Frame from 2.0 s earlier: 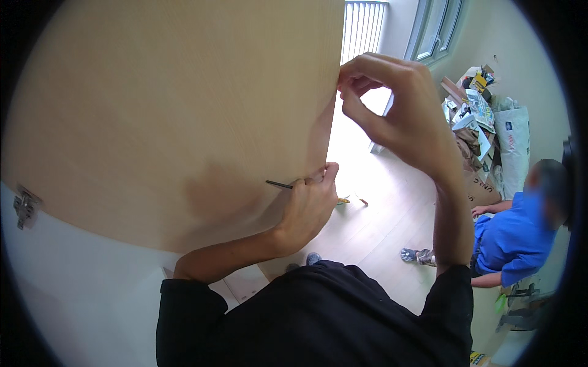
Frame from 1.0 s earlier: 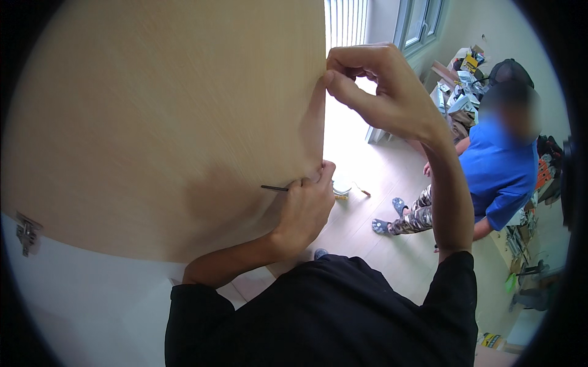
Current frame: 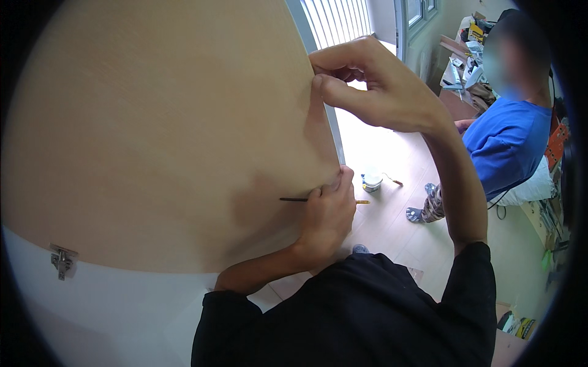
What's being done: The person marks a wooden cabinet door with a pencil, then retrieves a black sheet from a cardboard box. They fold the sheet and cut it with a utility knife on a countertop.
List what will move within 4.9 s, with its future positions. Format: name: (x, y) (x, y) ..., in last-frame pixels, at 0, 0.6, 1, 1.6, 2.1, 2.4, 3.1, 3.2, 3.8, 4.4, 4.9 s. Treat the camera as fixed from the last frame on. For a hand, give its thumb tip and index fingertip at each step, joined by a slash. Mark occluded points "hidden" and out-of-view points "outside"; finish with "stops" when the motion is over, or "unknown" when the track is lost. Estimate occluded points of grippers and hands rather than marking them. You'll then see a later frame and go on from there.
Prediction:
light wooden cabinet door: (179, 138) (176, 136) (177, 134) (175, 134) (173, 149) (172, 152) (155, 158) (166, 162) (168, 164) (188, 168) (143, 154)
thin black and yellow paintbrush: (322, 200) (320, 203) (320, 202) (324, 204) (318, 208) (319, 206) (320, 211) (321, 214) (323, 218) (326, 223) (327, 227)
left hand: (345, 200)/(338, 180) (345, 204)/(339, 177) (345, 207)/(338, 179) (348, 205)/(341, 178) (342, 208)/(332, 186) (345, 206)/(335, 183) (351, 209)/(340, 182) (352, 211)/(340, 183) (354, 215)/(343, 188) (356, 220)/(346, 192) (356, 227)/(349, 197)
right hand: (320, 85)/(339, 91) (317, 92)/(344, 101) (315, 96)/(343, 102) (322, 99)/(346, 107) (295, 111)/(325, 119) (304, 101)/(306, 98) (318, 101)/(307, 91) (298, 105)/(289, 92) (333, 122)/(314, 104) (320, 145)/(304, 125) (327, 155)/(300, 121)

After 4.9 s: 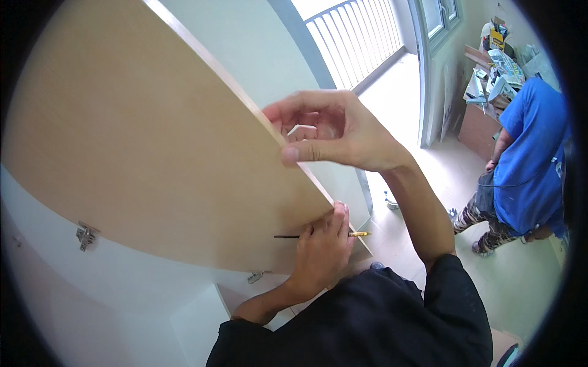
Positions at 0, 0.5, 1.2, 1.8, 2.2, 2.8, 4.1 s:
light wooden cabinet door: (152, 151) (177, 151) (195, 239) (204, 269) (218, 266) (231, 265) (269, 251)
thin black and yellow paintbrush: (321, 236) (332, 270) (373, 260) (374, 259) (387, 253) (373, 235) (374, 246)
left hand: (351, 239)/(345, 208) (344, 247)/(341, 229) (311, 246)/(267, 300) (311, 264)/(285, 309) (336, 271)/(320, 293) (337, 248)/(318, 271) (314, 248)/(300, 287)
right hand: (283, 158)/(268, 129) (290, 176)/(264, 143) (314, 210)/(296, 208) (314, 233)/(293, 229) (313, 222)/(291, 209) (305, 226)/(295, 227) (327, 228)/(319, 230)

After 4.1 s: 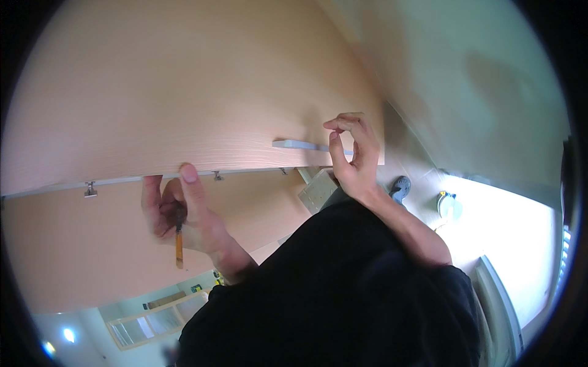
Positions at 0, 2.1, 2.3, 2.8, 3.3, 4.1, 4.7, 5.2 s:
light wooden cabinet door: (202, 96) (180, 6) outside outside outside outside outside outside
thin black and yellow paintbrush: (179, 229) (153, 227) (144, 232) (218, 125) (298, 92) (277, 80) (286, 74) (287, 78)
left hand: (186, 163)/(150, 161) (139, 152)/(80, 149) (141, 140)/(51, 152) (316, 54)/outside (373, 97)/(347, 23) (321, 66)/(311, 28) (326, 59)/(326, 34) (328, 60)/(325, 41)
right hand: (331, 138)/(325, 127) (337, 147)/(336, 142) (358, 143)/(357, 135) (431, 111)/(424, 94) unknown

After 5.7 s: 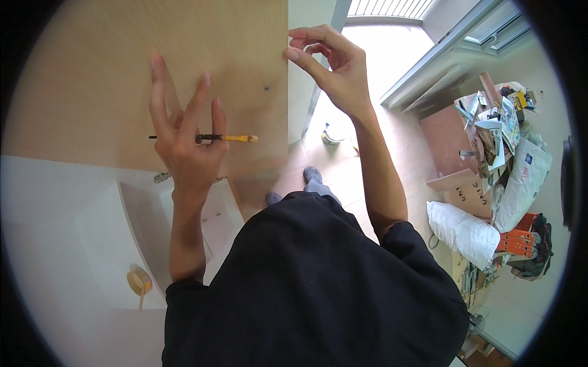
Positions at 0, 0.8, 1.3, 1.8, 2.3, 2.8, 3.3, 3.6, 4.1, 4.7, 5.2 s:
light wooden cabinet door: (165, 83) (154, 77) (204, 32) (202, 36) (212, 155) stops
thin black and yellow paintbrush: (206, 138) (199, 138) (147, 213) (115, 229) (122, 238) (111, 251) (128, 296) (130, 312) (161, 347) hidden hidden
left hand: (209, 101)/(212, 69) (212, 109)/(210, 78) (168, 162)/(153, 153) (132, 224)/(124, 222) (120, 228)/(115, 231) (125, 248)/(118, 249) (140, 290)/(137, 292) (141, 298)/(136, 301) (304, 328)/(302, 330) (430, 283)/(428, 284) (460, 284)/(460, 285)
right hand: (288, 56)/(288, 36) (288, 39)/(288, 33) (326, 46)/(321, 38) (328, 51)/(322, 40) (335, 83)/(330, 72) (303, 164)/(293, 165) (286, 179)/(272, 180) (287, 176)/(276, 180) (319, 217)/(321, 215) (388, 257)/(382, 256) (382, 243)/(377, 240)

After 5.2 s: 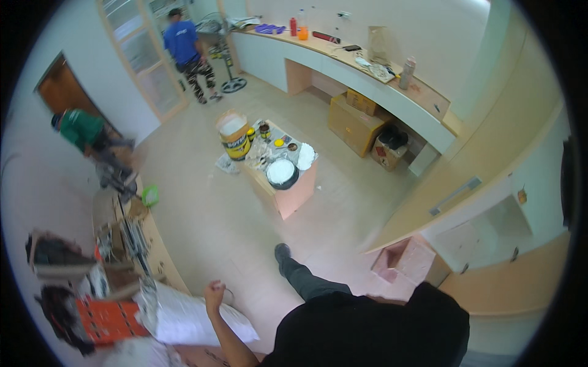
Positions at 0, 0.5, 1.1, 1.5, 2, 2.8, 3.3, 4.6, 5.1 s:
left hand: (223, 286)/(219, 282) (196, 294)/(197, 295) (138, 199)/(137, 201) (163, 142)/(163, 143) (147, 140)/(146, 140) (192, 64)/(190, 67) (199, 52)/(199, 54) (193, 50)/(192, 52) (182, 52)/(181, 54)
right hand: (355, 303)/(356, 302) (227, 210)/(228, 209) (209, 161)/(212, 163) (221, 158)/(222, 161) (193, 78)/(195, 79) (214, 71)/(217, 73) (208, 49)/(210, 50) (210, 38)/(211, 38) (201, 40)/(202, 40)

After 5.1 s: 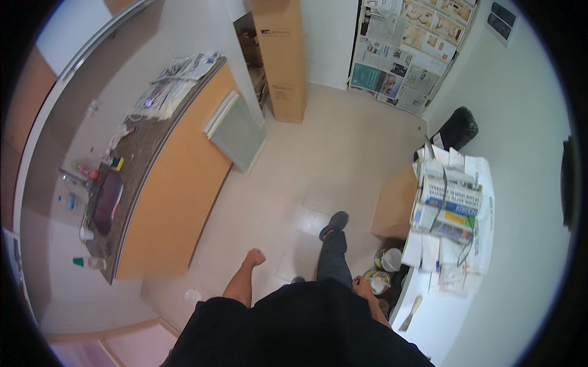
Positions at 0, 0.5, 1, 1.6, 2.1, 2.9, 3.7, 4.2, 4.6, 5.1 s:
tall cardboard box: (281, 57) (281, 57) (281, 57) (264, 32) (282, 31) (286, 43) (256, 52) (262, 63) (276, 86) (287, 112)
left hand: (263, 256)/(261, 257) (273, 211)/(273, 215) (277, 43)/(267, 43) outside/(267, 8) (326, 14)/(319, 17) (323, 7)/(328, 6) (281, 3)/(287, 1) (292, 9)/(290, 3) (296, 36)/(291, 35) (323, 71)/(321, 73)
right hand: (352, 281)/(354, 281) (361, 150)/(364, 152) (370, 108)/(374, 112) outside (323, 9)/outside (289, 11)/(280, 13) (311, 57)/(310, 60) (297, 61)/(296, 62) (278, 71)/(277, 72) (240, 85)/(239, 86)

